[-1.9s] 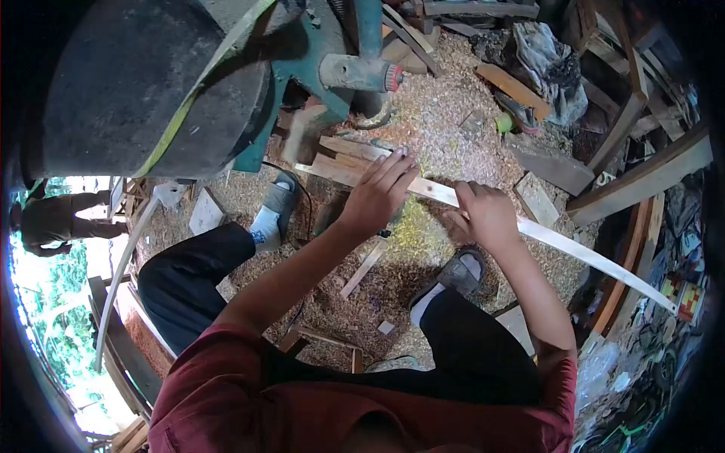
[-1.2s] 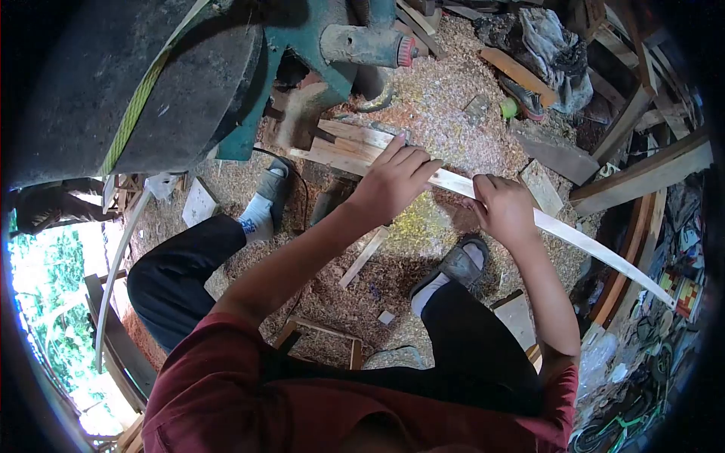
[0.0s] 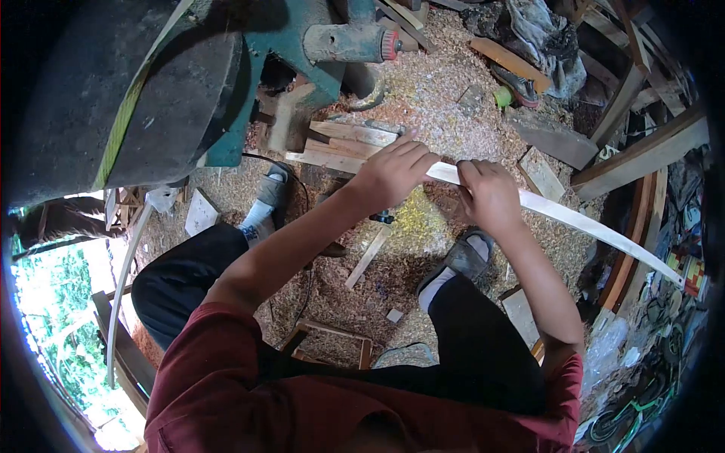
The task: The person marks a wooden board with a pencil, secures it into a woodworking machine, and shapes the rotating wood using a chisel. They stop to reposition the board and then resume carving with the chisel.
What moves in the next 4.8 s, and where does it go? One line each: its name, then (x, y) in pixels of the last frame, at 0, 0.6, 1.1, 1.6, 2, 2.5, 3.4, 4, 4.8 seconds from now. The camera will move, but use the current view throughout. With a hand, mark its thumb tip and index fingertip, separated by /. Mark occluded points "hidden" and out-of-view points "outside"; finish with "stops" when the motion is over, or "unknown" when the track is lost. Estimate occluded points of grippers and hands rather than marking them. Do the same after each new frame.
long pale wooden board: (494, 187) (491, 188) (493, 188) (519, 221) (514, 220) (513, 230) (504, 223) (504, 216) (490, 187)
left hand: (427, 182)/(436, 160) (429, 182)/(441, 158) (425, 180)/(438, 158) (302, 194)/(314, 169) (293, 184)/(305, 149) (287, 179)/(298, 145) (288, 175)/(293, 149) (364, 216)/(383, 194) (428, 182)/(437, 160)
right hand: (465, 188)/(467, 176) (463, 188)/(469, 174) (468, 192)/(470, 175) (438, 218)/(413, 168) (376, 201)/(357, 154) (369, 206)/(357, 156) (385, 238)/(392, 204) (465, 222)/(463, 188) (470, 191)/(478, 182)

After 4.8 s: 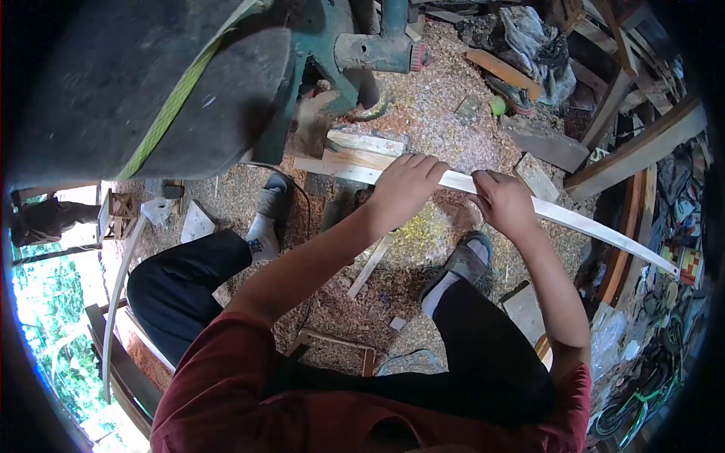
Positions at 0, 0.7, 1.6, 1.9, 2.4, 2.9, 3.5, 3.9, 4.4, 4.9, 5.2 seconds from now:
long pale wooden board: (493, 191) (491, 192) (516, 201) (511, 197) (503, 195) (506, 196) (510, 198) (519, 199) (514, 214) stops
left hand: (434, 189)/(443, 167) (440, 191)/(450, 168) (438, 189)/(444, 170) (430, 189)/(435, 169) (432, 192)/(435, 172) (432, 190)/(438, 169) (434, 191)/(438, 171) (424, 196)/(437, 164) (325, 201)/(326, 173) (308, 228)/(319, 221) (274, 201)/(294, 202)
right hand: (475, 196)/(483, 187) (479, 200)/(485, 185) (479, 202)/(484, 185) (463, 198)/(468, 189) (466, 198)/(473, 190) (468, 199)/(472, 188) (470, 199)/(471, 188) (473, 210)/(468, 172) (385, 250)/(379, 211) (355, 252)/(361, 249) (377, 253)/(397, 239)

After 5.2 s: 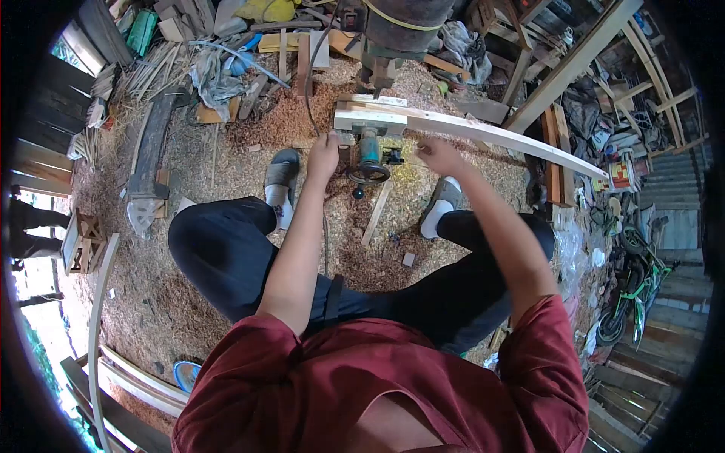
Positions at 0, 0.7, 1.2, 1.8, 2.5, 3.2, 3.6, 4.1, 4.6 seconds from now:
left hand: (333, 132)/(339, 140) (319, 164)/(331, 161) (317, 164)/(321, 160) (326, 170)/(311, 170) (332, 171)/(318, 170) (341, 167)/(322, 164) (341, 169)/(323, 166) (343, 169)/(324, 169) (347, 166)/(328, 168)
right hand: (415, 151)/(420, 147) (435, 159)/(434, 148) (437, 175)/(435, 163) (436, 179)/(435, 168) (439, 178)/(437, 166) (438, 184)/(437, 171) stops

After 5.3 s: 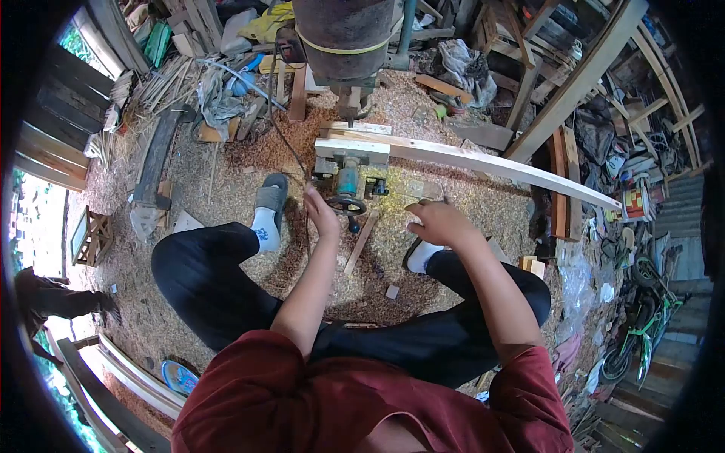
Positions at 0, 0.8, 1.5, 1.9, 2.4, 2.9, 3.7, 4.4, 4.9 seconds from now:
left hand: (310, 189)/(311, 182) (322, 166)/(330, 173) (310, 171)/(323, 176) (314, 170)/(326, 175) (313, 172)/(321, 178) (316, 170)/(321, 176) (318, 170)/(325, 174) (313, 169)/(319, 176) (320, 176)/(323, 176)
right hand: (412, 226)/(413, 212) (359, 205)/(361, 208) (359, 203)/(360, 201) (364, 203)/(363, 199) (354, 204)/(358, 205) (350, 205)/(355, 208) (356, 200)/(358, 192) (334, 199)/(351, 196) (341, 200)/(350, 201)

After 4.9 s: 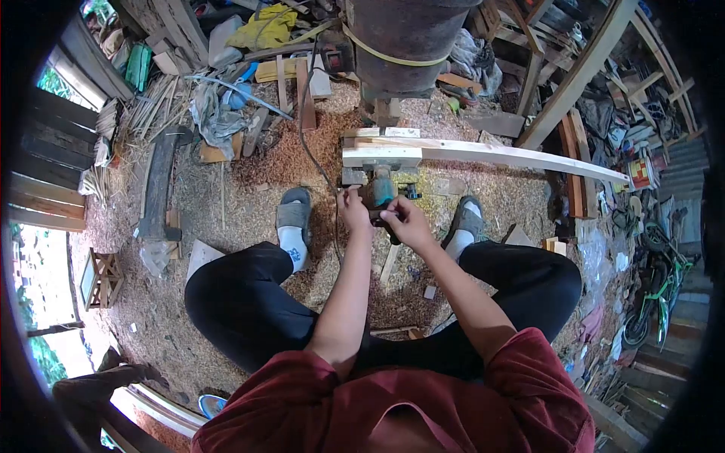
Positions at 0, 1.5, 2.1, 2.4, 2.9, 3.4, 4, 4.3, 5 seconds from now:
left hand: (351, 189)/(354, 188) (355, 180)/(355, 177) (346, 184)/(347, 180) (361, 178)/(349, 176) (368, 177)/(362, 174) (336, 220)/(346, 223) (331, 215)/(352, 218) (325, 218)/(343, 220) (295, 226)/(320, 219)
right hand: (383, 214)/(392, 213) (396, 214)/(398, 215) (392, 215)/(398, 219) (397, 216)/(396, 219) (399, 220)/(397, 218) (402, 270)/(404, 276) (405, 286)/(410, 286) (398, 286)/(406, 285) (408, 301)/(413, 298)

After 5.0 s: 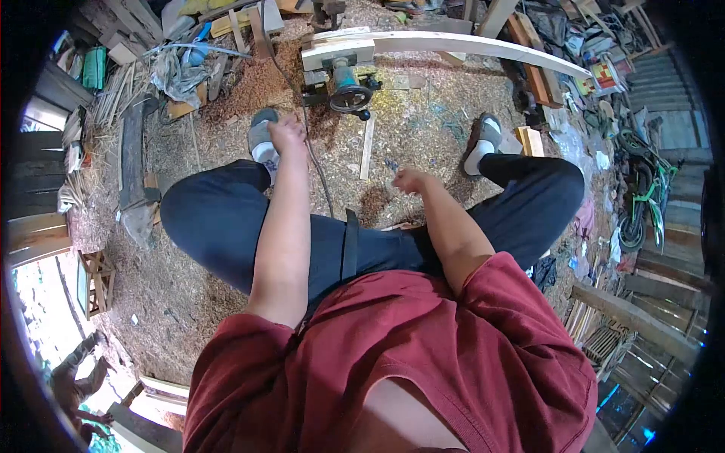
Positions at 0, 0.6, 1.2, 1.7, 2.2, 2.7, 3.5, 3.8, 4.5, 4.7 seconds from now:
dark pencil: hidden hidden hidden (312, 122) (341, 81) (391, 22) (395, 13) (403, 14) (395, 34) (372, 40)
left hand: (266, 119)/(289, 114) (260, 136)/(279, 132) (247, 122)/(267, 118) (242, 124)/(257, 118) (241, 64)/(256, 59) (332, 55)/(322, 63) (375, 63)/(367, 38) (372, 59)/(363, 33) (329, 72)/(323, 73) (314, 58)/(312, 44)
right hand: (391, 186)/(396, 186) (342, 164)/(345, 152) (323, 129)/(321, 111) (310, 137)/(308, 129) (330, 94)/(342, 85) (375, 17)/(368, 25) (386, 4)/(380, 7) (393, 5)/(386, 8) (375, 32)/(372, 35) (360, 37)/(361, 38)

